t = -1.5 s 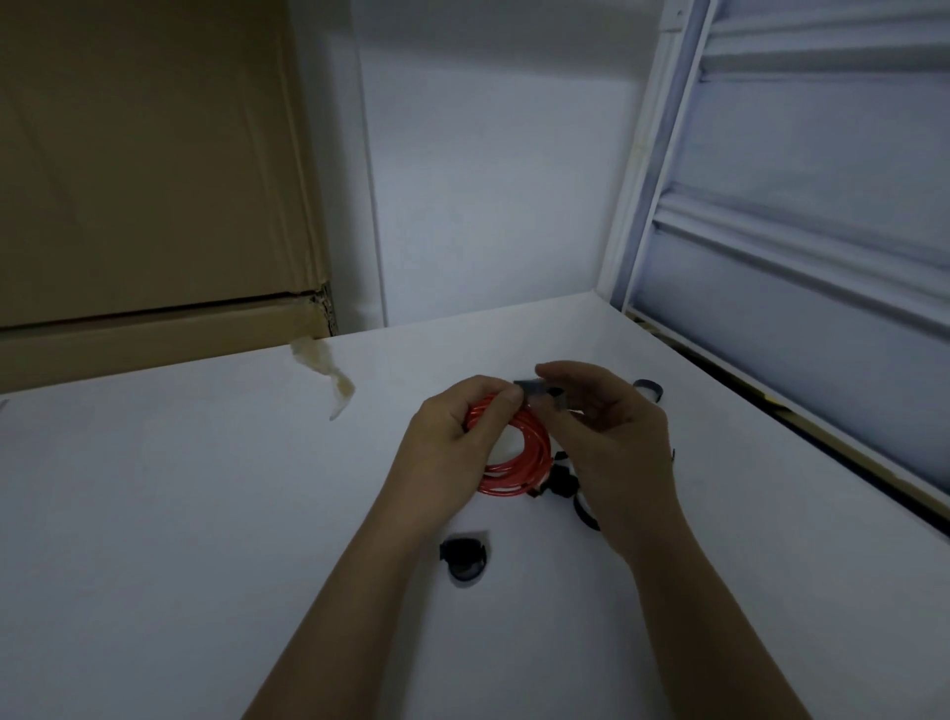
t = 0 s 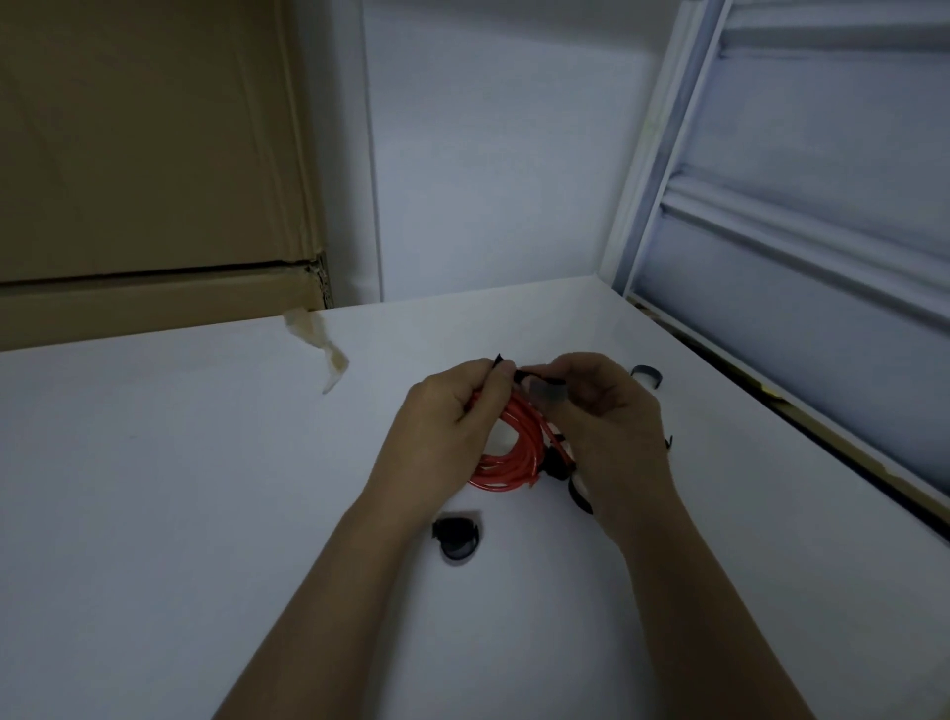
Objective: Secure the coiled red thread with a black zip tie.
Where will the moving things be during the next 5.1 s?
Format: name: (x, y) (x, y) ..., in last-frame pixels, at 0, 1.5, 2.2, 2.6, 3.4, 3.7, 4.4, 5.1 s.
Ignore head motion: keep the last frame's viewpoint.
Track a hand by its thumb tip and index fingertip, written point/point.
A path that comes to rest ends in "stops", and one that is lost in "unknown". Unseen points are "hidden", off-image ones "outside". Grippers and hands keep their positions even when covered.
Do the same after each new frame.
coiled red thread: (509, 441) (517, 449) (529, 437) (527, 443) (518, 434) (515, 428) (520, 441) (500, 430)
black and gray strap tie: (531, 379) (530, 407) (563, 388) (555, 393) (546, 380) (544, 377) (544, 377) (526, 387)
left hand: (509, 364)/(502, 411) (506, 364)/(518, 390) (538, 414)/(562, 374) (529, 431)/(579, 376) (517, 399)/(552, 380) (521, 386)/(539, 364) (530, 398)/(543, 398) (512, 387)/(517, 380)
right hand: (527, 385)/(536, 370) (519, 388)/(510, 381) (549, 375)/(540, 362) (542, 381)/(533, 368) (536, 372)/(519, 361) (534, 369)/(518, 354) (538, 379)/(527, 371) (524, 392)/(516, 379)

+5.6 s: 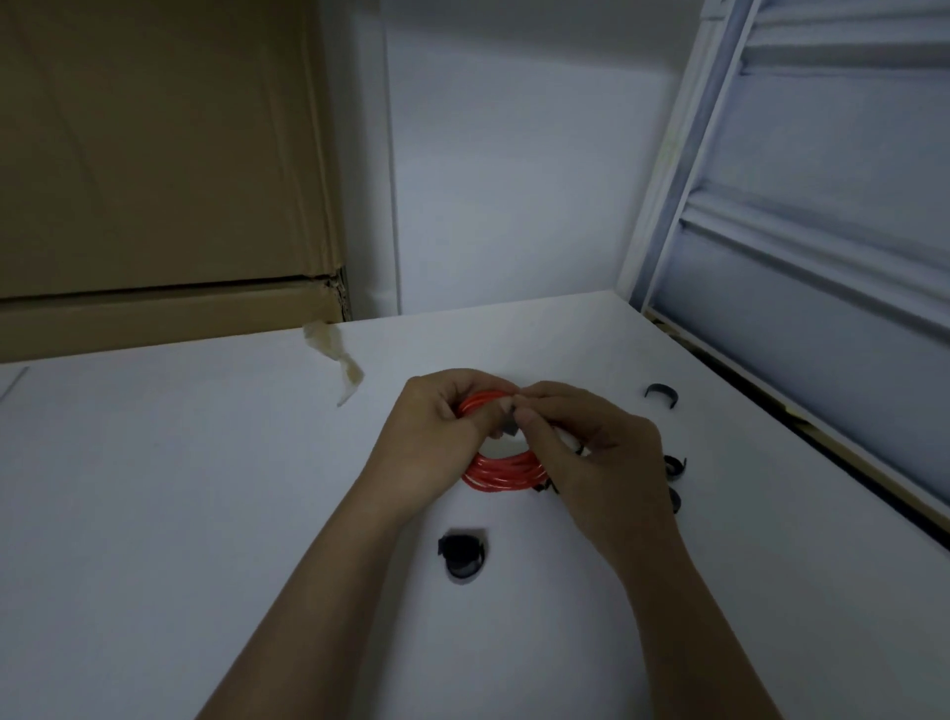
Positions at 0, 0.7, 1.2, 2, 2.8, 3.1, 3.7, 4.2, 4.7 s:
coiled red thread: (503, 445) (510, 443) (520, 439) (563, 385) (564, 363) (580, 341) (585, 322) stops
black and gray strap tie: (509, 416) (535, 413) (550, 409) (600, 360) (585, 344) (586, 322) (585, 305) (592, 310) (592, 310)
left hand: (504, 403)/(524, 395) (523, 403)/(543, 393) (552, 400)/(545, 385) (516, 295)/(558, 322) (509, 364)/(501, 361) (506, 360)/(500, 357) (503, 358)/(496, 354) (495, 361)/(496, 355) (354, 540)/(339, 510)
right hand: (518, 417)/(512, 401) (524, 430)/(560, 332) (538, 421)/(574, 342) (620, 374)/(616, 345) (544, 350)/(598, 319) (567, 344)/(599, 303) (577, 316)/(599, 281) (565, 492)/(559, 471) (548, 513)/(547, 498)

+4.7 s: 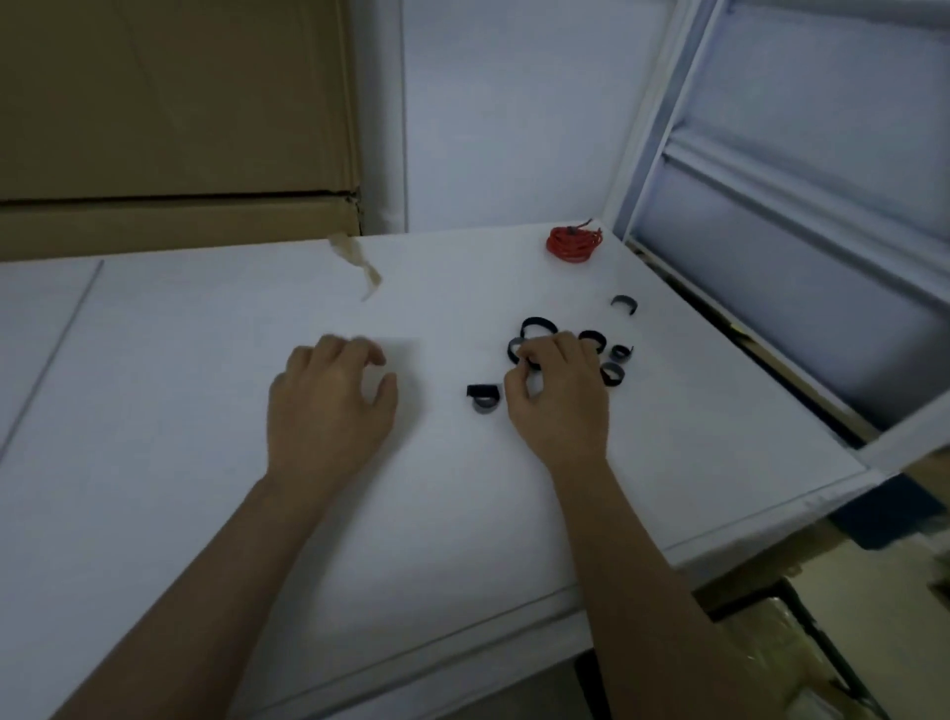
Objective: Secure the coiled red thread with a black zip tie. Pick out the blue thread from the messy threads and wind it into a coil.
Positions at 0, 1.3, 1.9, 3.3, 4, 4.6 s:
left hand: (385, 379)/(373, 361) outside outside outside outside outside
right hand: (524, 371)/(523, 359) outside outside outside outside outside

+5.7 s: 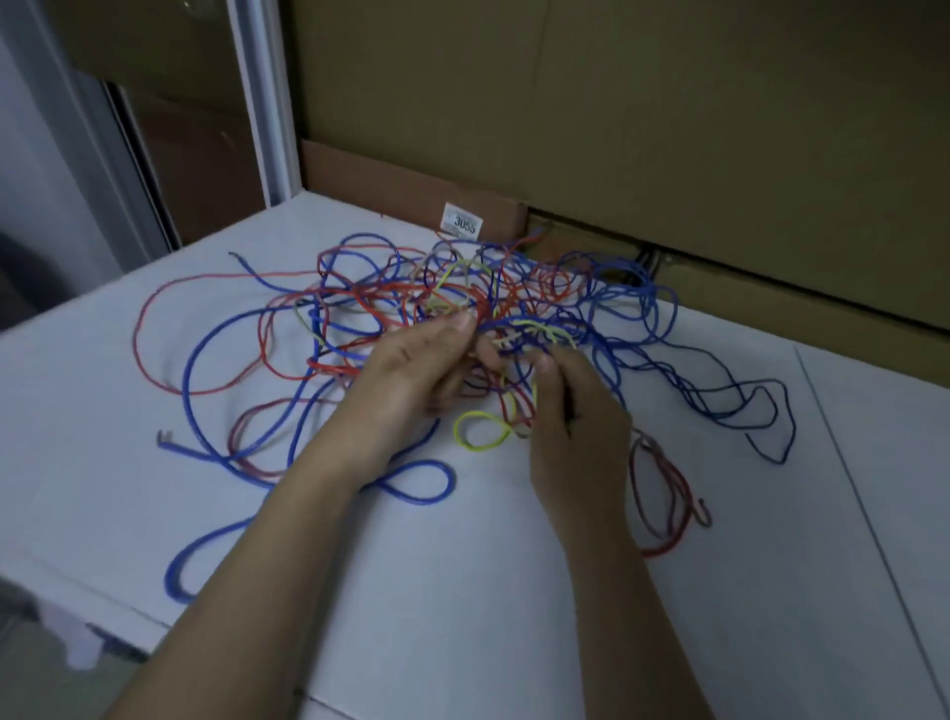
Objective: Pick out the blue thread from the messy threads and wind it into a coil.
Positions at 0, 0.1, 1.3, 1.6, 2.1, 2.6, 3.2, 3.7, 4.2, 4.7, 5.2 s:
dark blue thread: (502, 328) (500, 331) (426, 340) (460, 332) (506, 331) (428, 329) (445, 241) (515, 289) (444, 260) (464, 242) (532, 313)
left hand: (473, 310)/(498, 370) (461, 319)/(498, 363) (404, 278)/(415, 226) (459, 307)/(463, 270) (490, 340)/(481, 386) (424, 279)/(463, 263) (459, 242)/(466, 215) (503, 279)/(500, 322) (436, 204)/(484, 215) (473, 264)/(469, 286) (530, 303)/(488, 349)
right hand: (547, 359)/(526, 361) (543, 362)/(523, 356) (483, 410)/(475, 403) (504, 369)/(484, 365) (520, 318)/(494, 304) (477, 343)/(469, 328) (496, 315)/(478, 315) (530, 279)/(528, 286) (470, 303)/(463, 290) (500, 296)/(495, 299) (536, 314)/(529, 311)

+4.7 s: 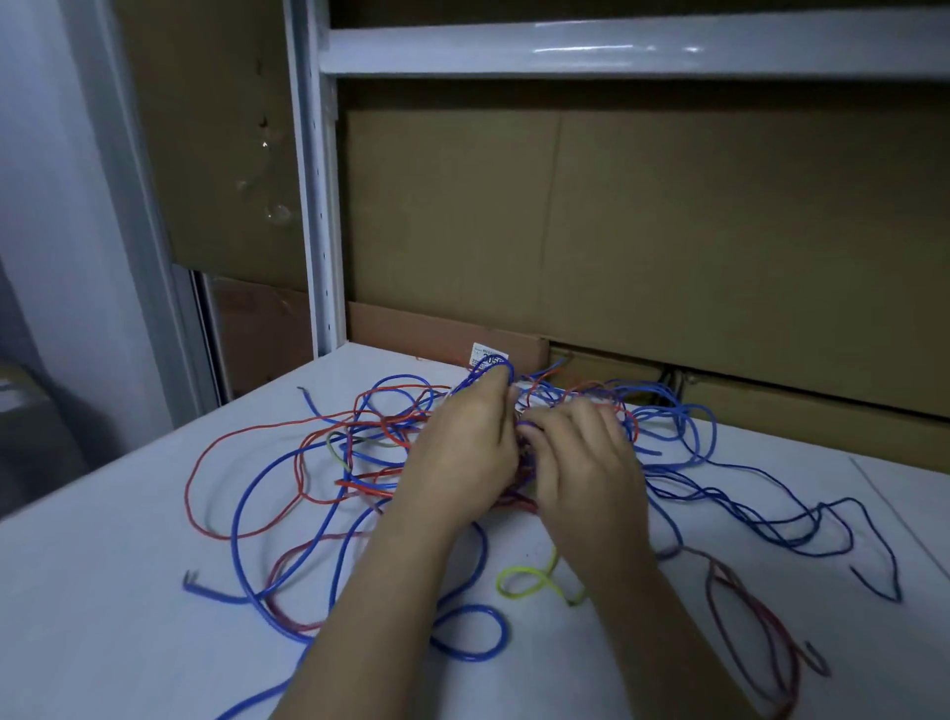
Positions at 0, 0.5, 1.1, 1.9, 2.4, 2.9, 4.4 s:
dark blue thread: (497, 371) (571, 436) (487, 411) (522, 353) (477, 305) (494, 313) (511, 400)
left hand: (508, 390)/(506, 410) (567, 422)/(531, 470) (482, 368)/(517, 357) (464, 358)/(495, 346) (433, 248)/(460, 258) (510, 323)/(518, 353) (516, 403)/(505, 437)
right hand: (538, 417)/(531, 421) (574, 433)/(565, 431) (568, 439)/(568, 458) (627, 323)/(612, 333) (550, 322)/(580, 400) (539, 387)/(560, 414) (521, 423)/(549, 427)

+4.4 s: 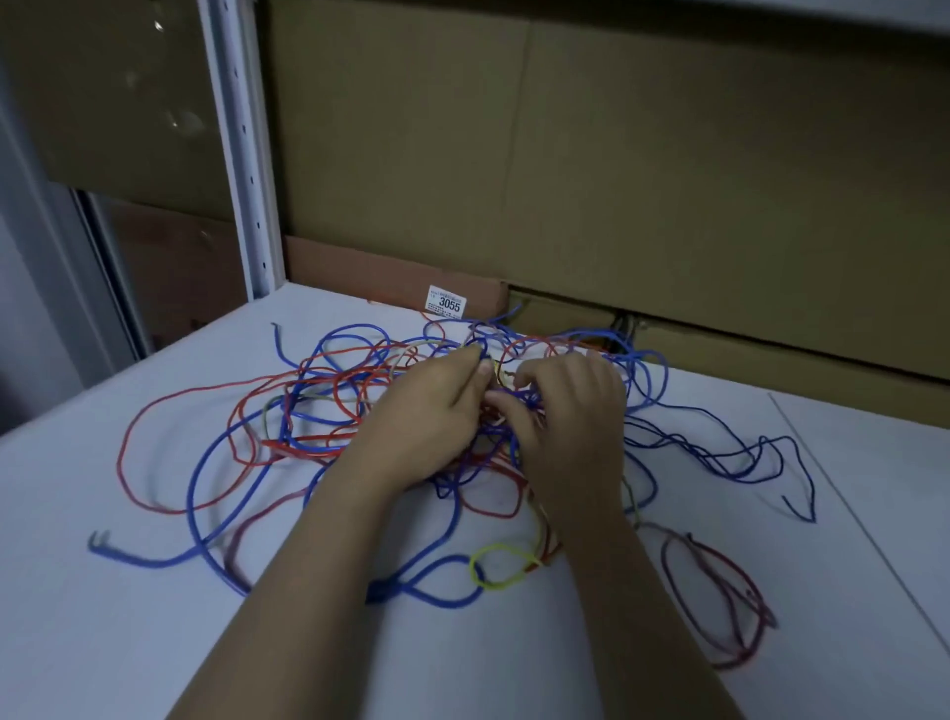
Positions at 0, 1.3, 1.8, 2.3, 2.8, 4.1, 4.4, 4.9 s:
dark blue thread: (484, 356) (481, 291) (493, 295) (560, 257) (606, 294) (574, 327) (536, 302) (556, 294)
left hand: (489, 359)/(478, 394) (464, 227)/(482, 298) (464, 260)/(480, 303) (548, 218)/(554, 266) (615, 250)/(601, 302) (568, 305)/(555, 339) (514, 270)/(519, 319) (538, 264)/(545, 307)
right hand: (495, 379)/(522, 382) (567, 412)/(572, 406) (528, 320)/(521, 357) (614, 295)/(594, 313) (619, 296)/(614, 335) (573, 332)/(570, 347) (546, 348)/(537, 352) (591, 279)/(583, 319)

